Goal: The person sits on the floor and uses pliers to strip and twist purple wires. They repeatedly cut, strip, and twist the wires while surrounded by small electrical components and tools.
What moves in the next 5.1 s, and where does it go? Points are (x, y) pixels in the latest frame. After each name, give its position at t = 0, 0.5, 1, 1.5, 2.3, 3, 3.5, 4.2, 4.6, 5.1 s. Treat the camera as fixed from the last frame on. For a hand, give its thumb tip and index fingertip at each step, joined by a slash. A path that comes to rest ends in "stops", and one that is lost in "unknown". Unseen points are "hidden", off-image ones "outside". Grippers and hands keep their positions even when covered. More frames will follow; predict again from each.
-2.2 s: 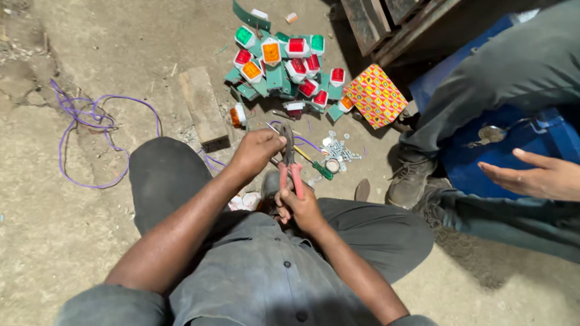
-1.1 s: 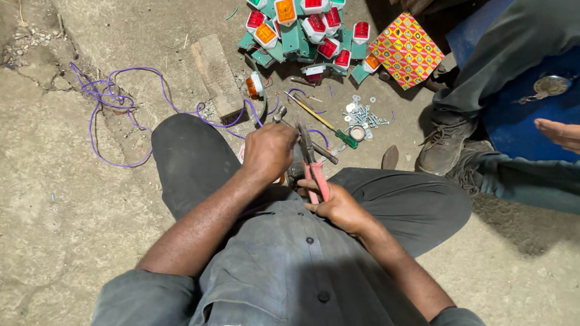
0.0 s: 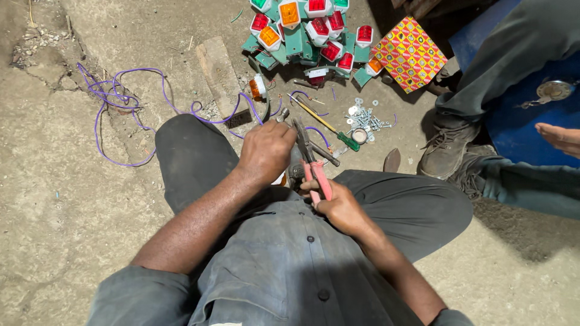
pliers with pink handles: (310, 161) (313, 162) (320, 159) (319, 168) (332, 149) (341, 132) (319, 138) (321, 167) stops
long tangled purple wire: (123, 98) (125, 99) (126, 98) (126, 102) (125, 95) (138, 97) (134, 96) stops
left hand: (286, 144)/(287, 140) (286, 144)/(288, 141) (300, 141)/(309, 131) (312, 144)/(314, 114) (291, 128)/(292, 123) (314, 168)/(308, 167) (305, 179)/(304, 172) (306, 145)/(306, 138) (305, 147)/(303, 140) (307, 150)/(306, 144)
right hand: (319, 206)/(306, 189) (320, 207)/(306, 185) (311, 186)/(315, 174) (309, 195)/(303, 195) (316, 184)/(320, 158) (317, 165)/(315, 163) (318, 173)/(318, 172) (324, 211)/(308, 187) (334, 203)/(324, 169) (329, 204)/(319, 174)

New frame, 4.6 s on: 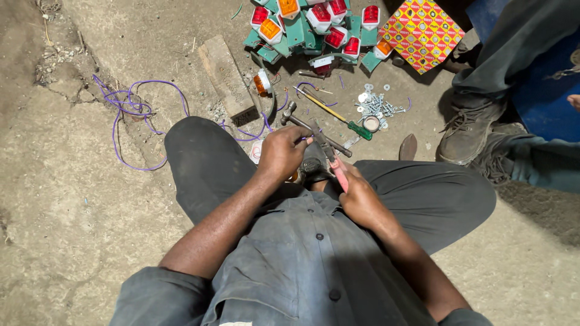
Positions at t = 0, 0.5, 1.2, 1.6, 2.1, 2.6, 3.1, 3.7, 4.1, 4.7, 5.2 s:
pliers with pink handles: (332, 158) (329, 159) (332, 156) (326, 154) (357, 139) (347, 138) (338, 121) (319, 148) (320, 148) (322, 146) (316, 150)
left hand: (311, 139)/(308, 132) (313, 142)/(311, 135) (315, 140)/(315, 146) (313, 128)/(307, 139) (312, 94)/(315, 88) (282, 101)/(283, 91) (304, 131)/(305, 124) (301, 129)/(296, 124) (301, 130)/(294, 129) (298, 130)/(295, 132) (295, 132)/(293, 137)
right hand: (346, 194)/(333, 160) (341, 196)/(328, 165) (347, 179)/(338, 158) (335, 197)/(316, 190) (347, 173)/(337, 157) (336, 178)/(328, 158) (327, 160)/(321, 142) (332, 182)/(323, 151) (339, 181)/(325, 142) (338, 178)/(321, 139) (334, 184)/(323, 143)

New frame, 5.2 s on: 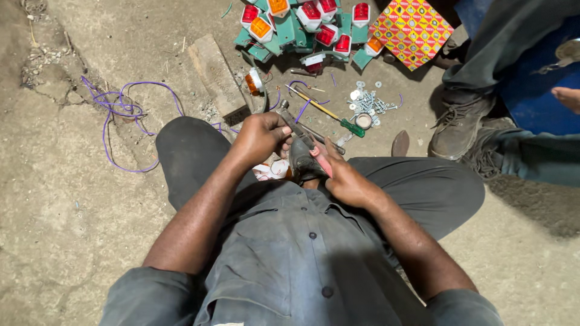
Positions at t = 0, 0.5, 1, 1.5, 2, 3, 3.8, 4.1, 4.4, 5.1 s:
pliers with pink handles: (313, 149) (316, 144) (311, 142) (309, 136) (338, 122) (316, 161) stops
long tangled purple wire: (127, 109) (132, 106) (137, 108) (141, 109) (134, 107) (110, 120) (103, 122) (103, 128) stops
left hand: (290, 130)/(289, 136) (310, 139)/(292, 140) (309, 128)/(298, 123) (312, 128)/(291, 130) (279, 113)/(285, 115) (286, 99)/(288, 98) (287, 109)/(288, 105) (291, 112)/(286, 106) (293, 121)/(289, 127) (296, 110)/(288, 107)
right hand: (331, 182)/(319, 141) (329, 178)/(317, 175) (310, 183)/(294, 165) (301, 177)/(287, 162) (332, 136)/(341, 136) (310, 108)/(309, 93) (312, 106)/(315, 108) (307, 133)/(306, 110) (319, 120)/(311, 113) (303, 127)/(315, 103)

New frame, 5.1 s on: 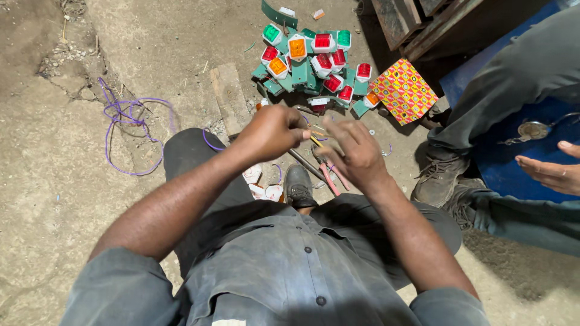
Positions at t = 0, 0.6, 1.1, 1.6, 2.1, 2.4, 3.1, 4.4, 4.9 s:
long tangled purple wire: (132, 118) (129, 112) (137, 112) (141, 114) (152, 114) (155, 114) (157, 111) (162, 114) (168, 113)
left hand: (309, 135)/(301, 132) (308, 139)/(313, 131) (323, 158)/(325, 125) (312, 145)/(321, 133) (318, 141)/(320, 138) (317, 140)/(319, 140) (316, 148)/(316, 143) (300, 166)/(303, 158) (296, 148)/(294, 146)
right hand: (317, 148)/(331, 130) (344, 130)/(328, 150) (330, 138)/(327, 133) (331, 145)/(320, 144) (328, 142)/(323, 141) (325, 145)/(320, 143) (329, 152)/(323, 149) (316, 159)/(313, 162) (345, 138)/(348, 137)

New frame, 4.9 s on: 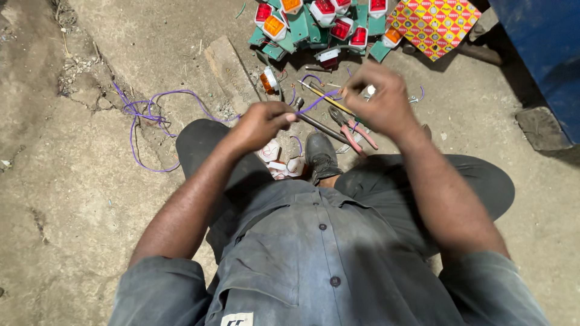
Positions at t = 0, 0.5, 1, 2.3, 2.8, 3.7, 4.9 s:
pliers with pink handles: (350, 129) (345, 126) (347, 133) (324, 125) (323, 128) (340, 117) (344, 135)
long tangled purple wire: (152, 115) (140, 110) (145, 118) (137, 111) (150, 114) (147, 102) (146, 104)
left hand: (296, 118)/(295, 116) (277, 97)/(281, 98) (274, 97)/(275, 96) (296, 104)/(294, 100) (304, 107)/(298, 110) (281, 113)/(284, 110) (294, 109)/(297, 105)
right hand: (346, 95)/(349, 94) (350, 160)/(347, 131) (341, 144)/(345, 152) (313, 145)/(326, 124) (320, 146)/(322, 130) (334, 155)/(322, 135) (349, 169)/(336, 145)

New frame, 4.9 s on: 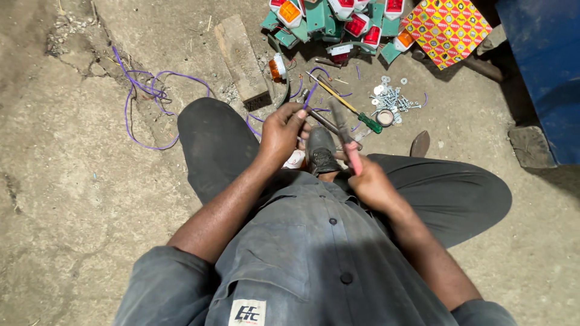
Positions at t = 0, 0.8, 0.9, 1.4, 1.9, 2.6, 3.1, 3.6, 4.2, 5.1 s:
pliers with pink handles: (350, 145) (335, 143) (334, 144) (334, 141) (335, 142) (322, 133) (363, 127) (351, 161) stops
long tangled purple wire: (152, 91) (163, 91) (164, 90) (164, 96) (166, 95) (160, 103) (161, 99) (154, 108) (140, 112) (152, 119)
left hand: (305, 114)/(309, 110) (314, 125)/(312, 117) (314, 125)/(312, 118) (316, 124)/(310, 118) (320, 129)/(316, 132) (331, 114)/(310, 113) (301, 115)/(300, 112) (305, 114)/(308, 124) (321, 124)/(322, 117) (328, 128)/(322, 124)
right hand: (352, 180)/(341, 155) (350, 176)/(339, 138) (350, 173)/(338, 143) (346, 165)/(341, 152) (350, 160)/(341, 141) (312, 165)/(304, 148) (355, 134)/(353, 133) (334, 127)/(327, 109) (344, 137)/(338, 130) (352, 127)/(346, 137)

